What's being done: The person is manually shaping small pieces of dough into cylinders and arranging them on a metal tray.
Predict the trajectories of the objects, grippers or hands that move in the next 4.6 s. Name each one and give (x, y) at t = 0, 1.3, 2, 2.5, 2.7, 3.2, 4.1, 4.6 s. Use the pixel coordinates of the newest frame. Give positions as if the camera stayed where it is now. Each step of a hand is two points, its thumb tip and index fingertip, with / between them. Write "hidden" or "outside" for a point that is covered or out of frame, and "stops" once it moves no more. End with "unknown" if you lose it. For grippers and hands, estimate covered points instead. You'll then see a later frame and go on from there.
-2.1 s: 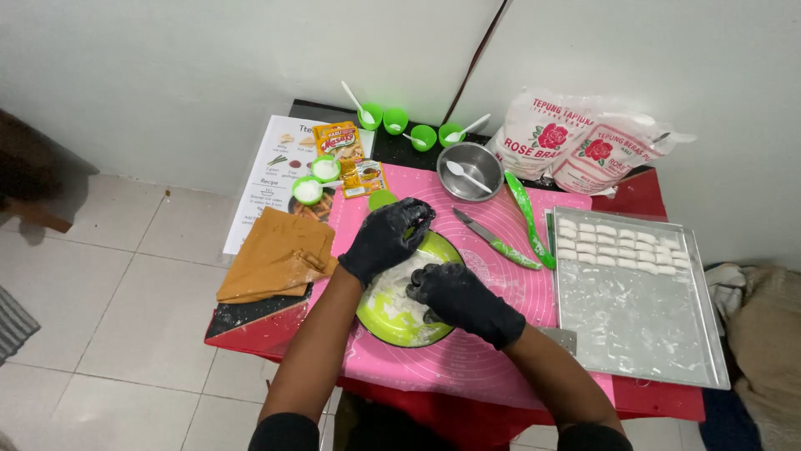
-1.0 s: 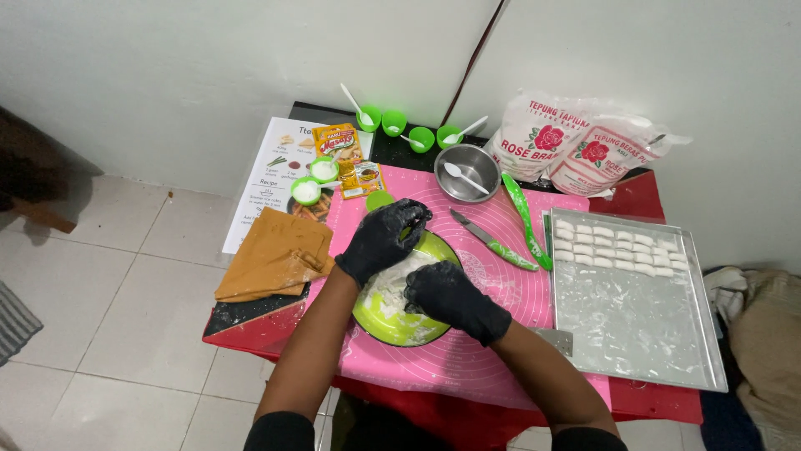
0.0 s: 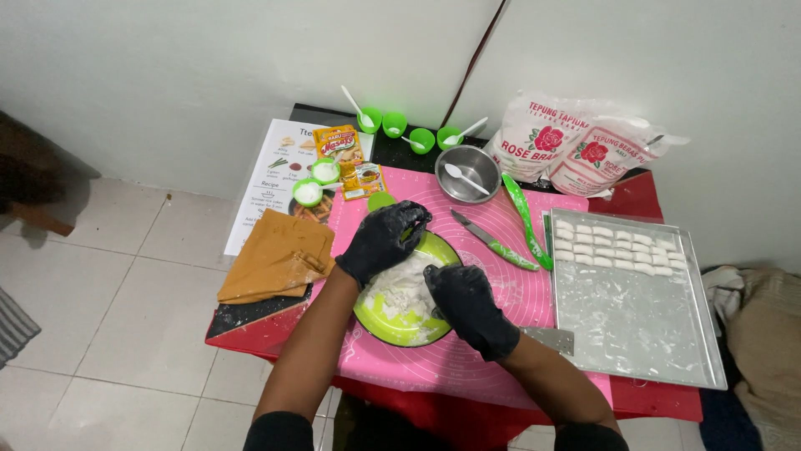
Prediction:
large white dough lump: (416, 283) (403, 266) (408, 264) (412, 262) (416, 260) (420, 274) (438, 271) (447, 256)
left hand: (426, 225)/(428, 218) (416, 212)/(415, 204) (417, 214)/(416, 208) (415, 213)/(415, 207) (416, 213)/(414, 207) (415, 213)/(415, 205) (418, 217)/(419, 209) (421, 217)/(423, 209)
right hand: (431, 296)/(435, 277) (396, 281)/(399, 248) (396, 275)/(399, 252) (401, 268)/(401, 246) (402, 265)/(402, 242) (418, 285)/(395, 255) (427, 291)/(415, 261) (437, 275)/(428, 251)

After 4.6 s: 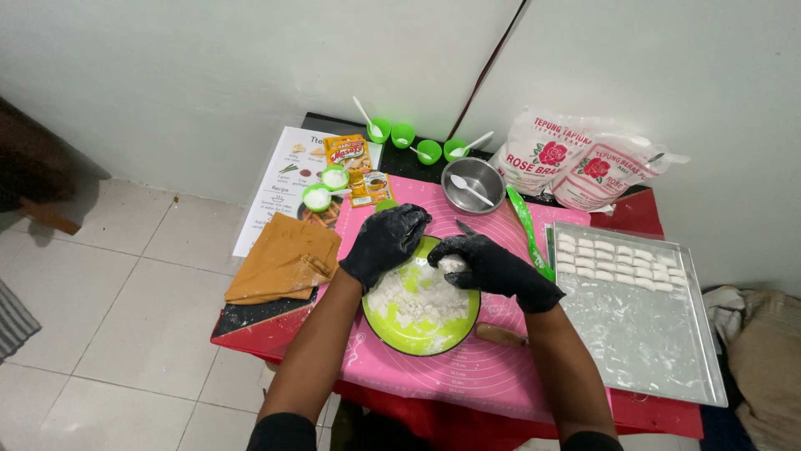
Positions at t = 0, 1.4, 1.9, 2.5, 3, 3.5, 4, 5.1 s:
large white dough lump: (452, 264) (465, 263) (468, 264) (448, 261) (435, 247) (434, 242) (435, 237) (423, 239)
left hand: (427, 226)/(429, 218) (439, 257)/(442, 244) (440, 257)/(443, 245) (426, 221)/(454, 231) (439, 259)/(447, 222) (449, 262)/(448, 224) (449, 254)/(446, 219) (442, 248)/(445, 224)
right hand: (441, 282)/(433, 259) (455, 276)/(444, 253) (458, 274)/(447, 254) (439, 276)/(436, 244) (440, 267)/(439, 243) (449, 266)/(449, 237) (447, 256)/(452, 232) (449, 257)/(450, 237)

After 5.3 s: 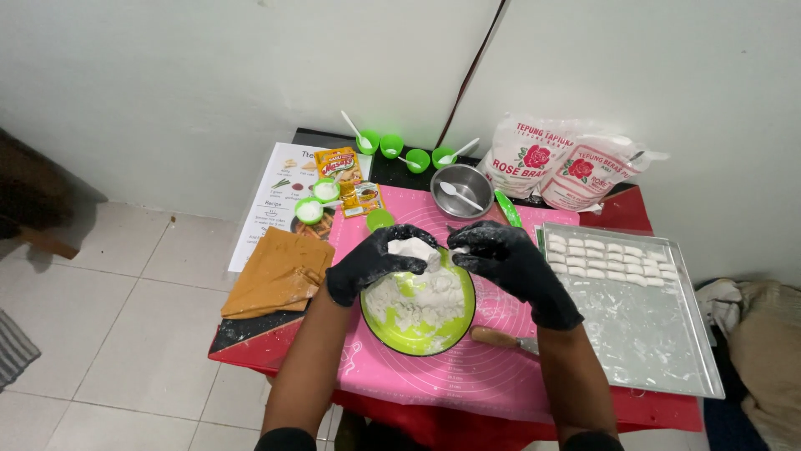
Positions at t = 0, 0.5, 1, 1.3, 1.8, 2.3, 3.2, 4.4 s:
large white dough lump: (412, 252) (415, 289) stops
small white dough piece: (459, 252) (472, 254) (439, 251) (437, 243) (429, 249) (434, 250) (457, 265) (400, 235)
left hand: (432, 268)/(435, 238) (424, 313)/(444, 280) (447, 269)/(445, 229) (444, 257)/(440, 228) (438, 256)/(437, 236) (442, 256)/(441, 240) (430, 293)/(432, 282) (397, 214)/(417, 226)
right hand: (454, 260)/(453, 241) (461, 266)/(462, 243) (443, 255)/(448, 234) (456, 233)/(452, 220) (440, 250)/(443, 223) (444, 253)/(446, 233) (457, 276)/(452, 256) (437, 266)/(434, 245)

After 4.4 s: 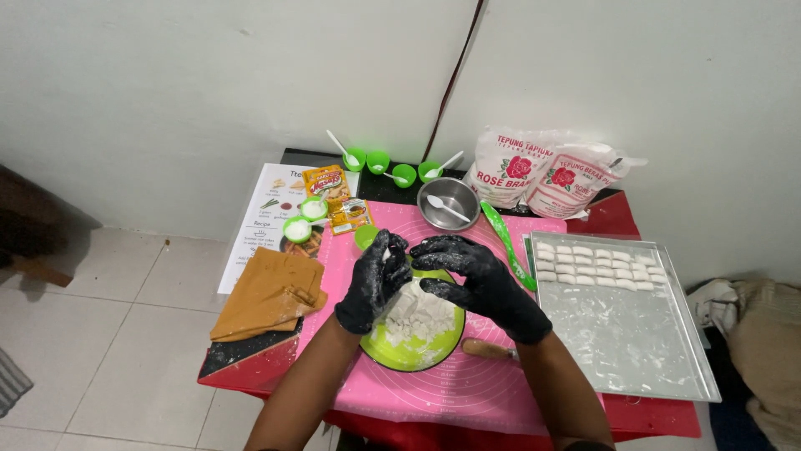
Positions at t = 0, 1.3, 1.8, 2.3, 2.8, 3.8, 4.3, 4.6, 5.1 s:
small white dough piece: (387, 254) hidden hidden hidden hidden hidden (423, 271) (411, 258) (494, 307)
left hand: (383, 233)/(403, 245) (401, 233)/(418, 219) (414, 211)/(441, 215) (400, 223)/(437, 222) (378, 287)/(343, 267) (399, 263)/(407, 237) (389, 232)/(430, 222) (370, 226)/(408, 216) (382, 232)/(394, 211)
right hand: (419, 285)/(416, 265) (431, 277)/(417, 242) (367, 326)/(357, 258) (381, 297)/(379, 228) (368, 306)/(360, 239) (389, 282)/(383, 224) (429, 253)/(424, 206) (409, 277)/(414, 244) (477, 307)/(471, 287)

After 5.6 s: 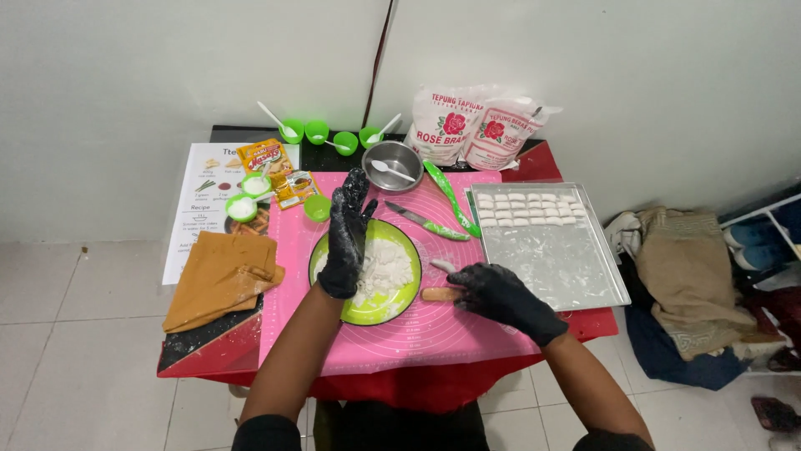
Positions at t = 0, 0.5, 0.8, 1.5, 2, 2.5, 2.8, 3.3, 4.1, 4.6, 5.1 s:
small white dough piece: (443, 266) (443, 266) (443, 266) (443, 266) (443, 266) (443, 266) (443, 266) (441, 265) (582, 203) (576, 206) (586, 209)
wooden-handled metal scraper: (459, 294) (475, 253) (472, 252) (455, 246) (454, 248) (472, 278) (462, 299) stops
right hand: (458, 307)/(449, 280) (464, 262)/(476, 245) (466, 260)/(478, 244) (452, 249)/(463, 239) (447, 252)/(460, 242) (471, 290)/(467, 273) (449, 294)/(448, 274) (438, 274)/(435, 255) (583, 219)/(584, 205) (582, 220)/(579, 208) (589, 219)/(590, 204)

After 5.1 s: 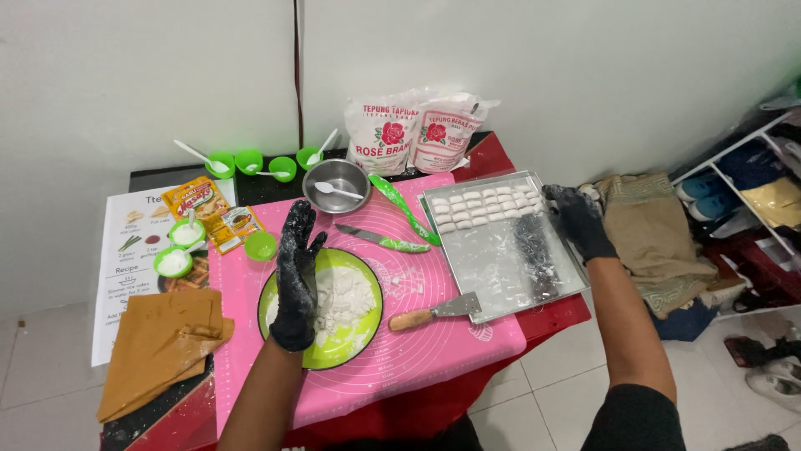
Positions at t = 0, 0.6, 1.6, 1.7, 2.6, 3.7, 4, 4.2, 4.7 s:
large white dough lump: (324, 296) (324, 296) (324, 296) (324, 296) (324, 296) (324, 296) (324, 296) (324, 296) (304, 301)
left hand: (287, 241)/(294, 210) (294, 243)/(299, 213) (296, 231)/(326, 217) (299, 230)/(328, 216) (288, 221)/(313, 211) (263, 215)/(304, 208) (251, 221)/(295, 207) (238, 228)/(284, 213) (255, 228)/(294, 213)
right hand: (547, 208)/(546, 192) (544, 212)/(544, 198) (414, 305)/(404, 280) (414, 308)/(411, 294) (389, 302)/(383, 290) (324, 282)/(316, 270) (333, 282)/(316, 269) (310, 298)/(295, 268) (298, 312)/(289, 282)

